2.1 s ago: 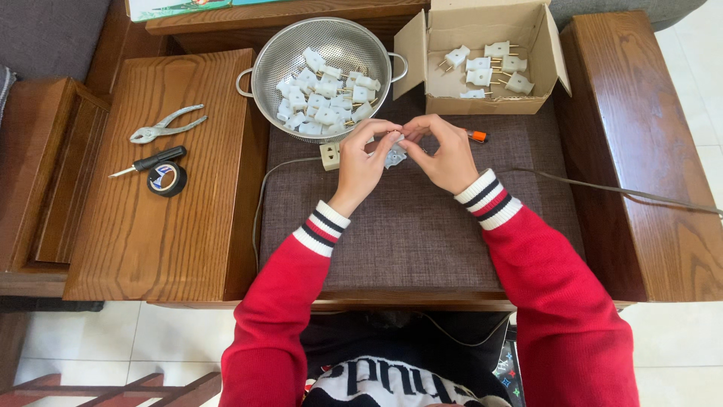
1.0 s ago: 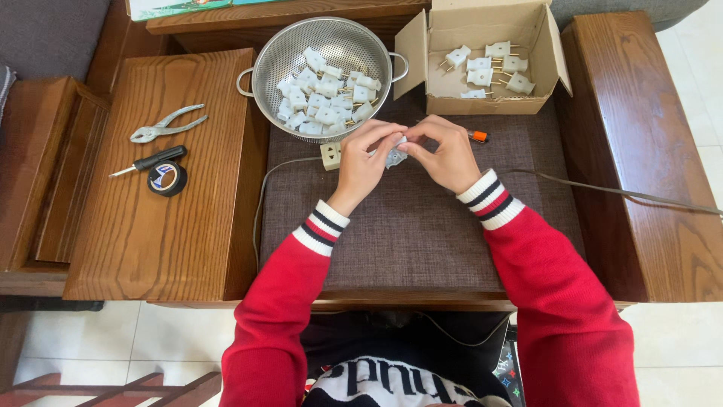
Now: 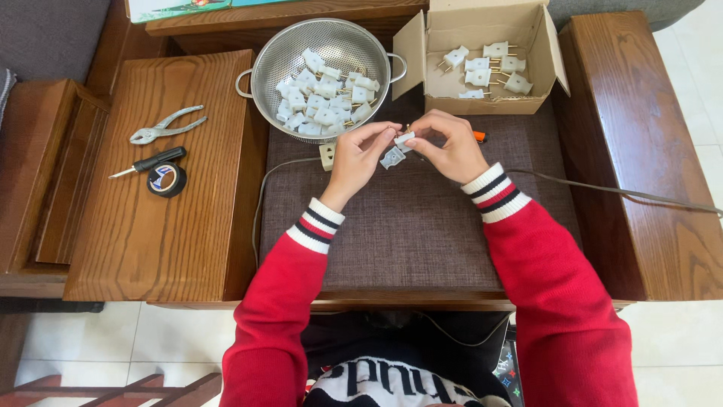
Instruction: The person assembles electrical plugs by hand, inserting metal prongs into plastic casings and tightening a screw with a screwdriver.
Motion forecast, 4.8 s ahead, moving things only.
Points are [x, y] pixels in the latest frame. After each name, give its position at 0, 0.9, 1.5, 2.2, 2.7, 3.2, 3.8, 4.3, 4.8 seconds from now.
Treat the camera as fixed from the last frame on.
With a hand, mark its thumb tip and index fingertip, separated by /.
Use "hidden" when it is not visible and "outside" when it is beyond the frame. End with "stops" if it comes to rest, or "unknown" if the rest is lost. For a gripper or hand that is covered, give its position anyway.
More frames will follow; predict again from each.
white plug body with brass prongs: [404, 139] [403, 139] [406, 133] [405, 134] [402, 134] [401, 134] [403, 137] [389, 132] [391, 133]
left hand: [394, 130]/[401, 124] [393, 128]/[400, 122] [400, 138]/[405, 121] [402, 138]/[404, 122] [400, 138]/[403, 125] [404, 138]/[404, 125] [404, 138]/[403, 125] [383, 123]/[385, 120] [384, 125]/[384, 121]

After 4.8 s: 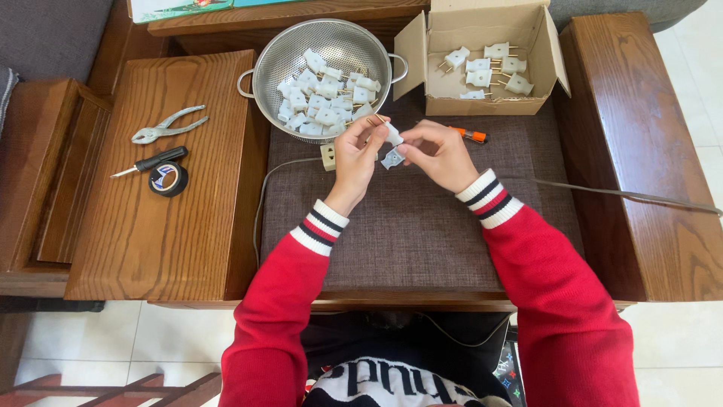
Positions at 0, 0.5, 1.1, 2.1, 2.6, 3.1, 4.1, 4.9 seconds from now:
white plug body with brass prongs: [392, 133] [393, 135] [406, 137] [396, 130] [390, 129] [391, 133] [390, 134] [400, 139]
white plug cover half: [392, 159] [392, 159] [392, 159] [392, 159] [392, 159] [392, 159] hidden [413, 126]
grey electrical cord: [571, 187] [570, 187] [569, 159] [570, 173] [570, 181] [569, 183] [562, 189] [565, 193]
left hand: [385, 125]/[386, 121] [389, 127]/[389, 124] [405, 140]/[406, 129] [391, 128]/[391, 112] [383, 125]/[386, 107] [383, 123]/[386, 111] [382, 124]/[384, 115] [392, 131]/[396, 124]
right hand: [399, 149]/[395, 138] [399, 148]/[398, 145] [412, 136]/[412, 132] [416, 135]/[411, 132] [407, 141]/[405, 133] [408, 143]/[400, 139] [380, 185]/[373, 184] [414, 132]/[414, 106]

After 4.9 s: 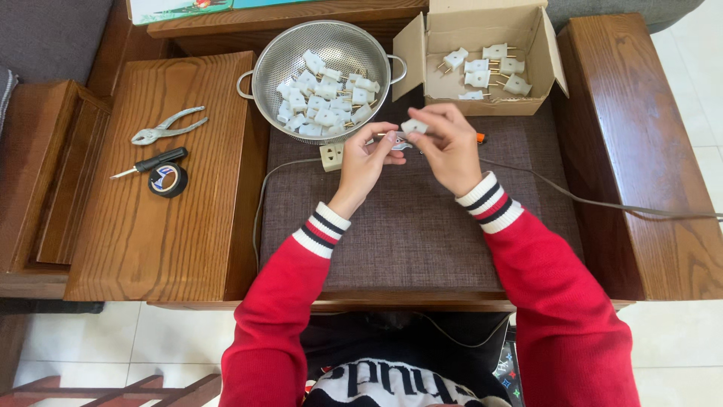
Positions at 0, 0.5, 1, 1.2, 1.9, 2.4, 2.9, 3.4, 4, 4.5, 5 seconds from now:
white plug body with brass prongs: [400, 140] [390, 138] [389, 137] [391, 139] [399, 137] [393, 129] [391, 127] [401, 138] [403, 137] [398, 135] [396, 141]
white plug cover half: [413, 127] [407, 134] [402, 137] [401, 138] [403, 136] [395, 127] [394, 125] [403, 136] [404, 135] [399, 134] [397, 141]
left hand: [392, 132]/[397, 125] [385, 129]/[390, 120] [385, 128]/[390, 120] [387, 128]/[393, 120] [404, 138]/[399, 116] [389, 130]/[385, 107] [389, 128]/[382, 109] [404, 141]/[399, 123] [405, 140]/[400, 123] [396, 131]/[394, 123] [395, 131]/[394, 127]
right hand: [414, 133]/[414, 107] [405, 141]/[405, 117] [406, 145]/[403, 125] [402, 147]/[400, 127] [405, 143]/[401, 128] [420, 148]/[428, 157] [431, 153]/[428, 151] [411, 143]/[411, 140] [414, 139]/[412, 138] [410, 144]/[408, 142] [408, 148]/[404, 140]

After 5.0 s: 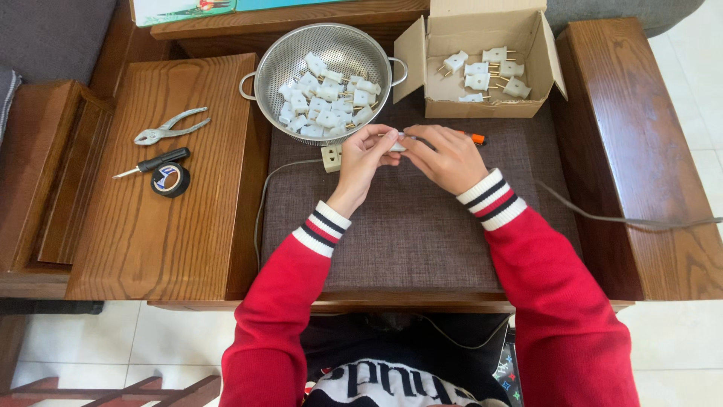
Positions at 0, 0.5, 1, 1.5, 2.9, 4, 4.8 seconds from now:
white plug body with brass prongs: [396, 142] [405, 134] [397, 128] [394, 126] [405, 135] [402, 136] [395, 132]
white plug cover half: [398, 142] [408, 134] [399, 128] [395, 126] [406, 135] [404, 137] [397, 132]
grey electrical cord: [567, 203] [566, 190] [567, 185] [563, 178] [563, 191] [563, 191] [560, 181]
left hand: [395, 133]/[394, 128] [406, 142]/[406, 127] [395, 132]/[397, 122] [393, 131]/[395, 124] [405, 139]/[406, 134] [400, 135]/[404, 137] [396, 134]/[397, 127]
right hand: [408, 149]/[404, 141] [416, 137]/[413, 129] [402, 169]/[409, 168] [421, 165]/[418, 165] [415, 136]/[411, 136] [430, 125]/[429, 120] [380, 194]/[381, 192]

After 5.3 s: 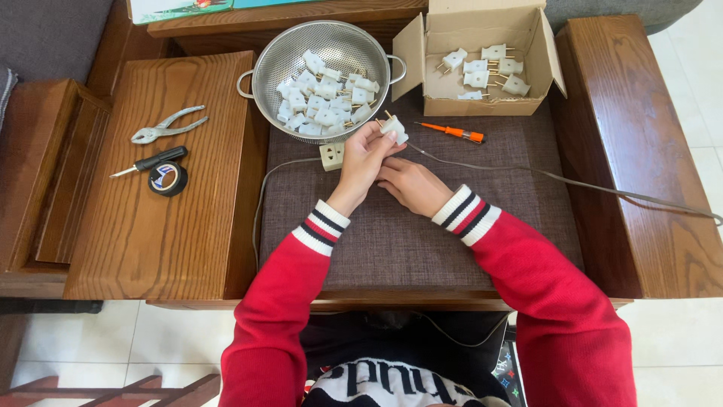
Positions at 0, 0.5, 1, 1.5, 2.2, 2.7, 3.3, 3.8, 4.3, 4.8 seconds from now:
white plug body with brass prongs: [393, 129] [399, 130] [402, 130] [404, 132] [405, 131] [400, 128] [399, 132] [394, 130] [388, 124] [378, 118]
white plug cover half: [394, 129] [400, 130] [403, 130] [405, 132] [406, 131] [400, 128] [400, 134] [395, 130] [389, 124] [379, 118]
orange screwdriver: [453, 131] [453, 131] [453, 131] [453, 131] [453, 131] [453, 131] [453, 131] [439, 113] [459, 101] [451, 127]
left hand: [394, 132]/[395, 125] [400, 134]/[403, 127] [407, 138]/[407, 129] [412, 142]/[409, 132] [409, 144]/[406, 134] [403, 137]/[403, 129] [400, 136]/[402, 130] [395, 133]/[397, 129] [392, 130]/[385, 129] [380, 125]/[374, 127]
right hand: [379, 185]/[381, 181] [405, 144]/[401, 140] [415, 133]/[413, 131] [414, 134]/[409, 128] [409, 144]/[403, 139] [407, 146]/[399, 138] [429, 127]/[428, 121] [444, 128]/[449, 118] [459, 106]/[464, 98] [446, 124]/[445, 124]

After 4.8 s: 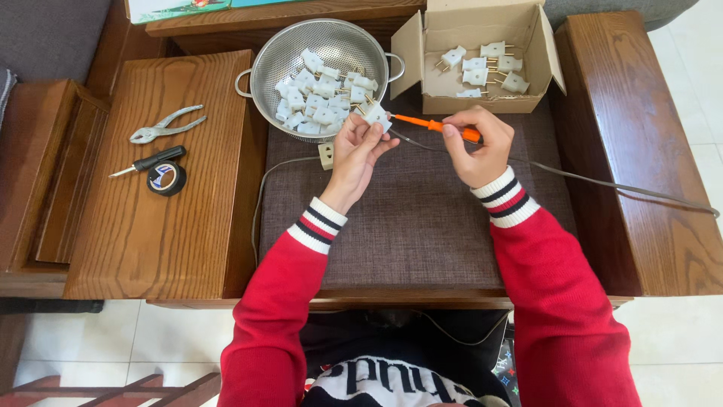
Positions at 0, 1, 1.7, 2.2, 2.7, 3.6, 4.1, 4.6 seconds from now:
white plug body with brass prongs: [376, 116] [379, 116] [391, 124] [388, 122] [381, 119] [384, 120] [388, 123] [390, 123]
white plug cover half: [377, 116] [379, 116] [390, 125] [386, 123] [380, 120] [382, 121] [387, 124] [388, 124]
left hand: [378, 124]/[372, 126] [387, 127]/[378, 125] [403, 138]/[390, 128] [398, 136]/[385, 130] [389, 131]/[376, 127] [381, 127]/[376, 129] [394, 134]/[386, 130] [397, 134]/[388, 129]
right hand: [444, 123]/[443, 122] [438, 132]/[450, 122] [449, 132]/[451, 120] [454, 131]/[456, 124] [447, 130]/[454, 128] [448, 130]/[452, 126] [430, 139]/[435, 130] [437, 137]/[446, 127]

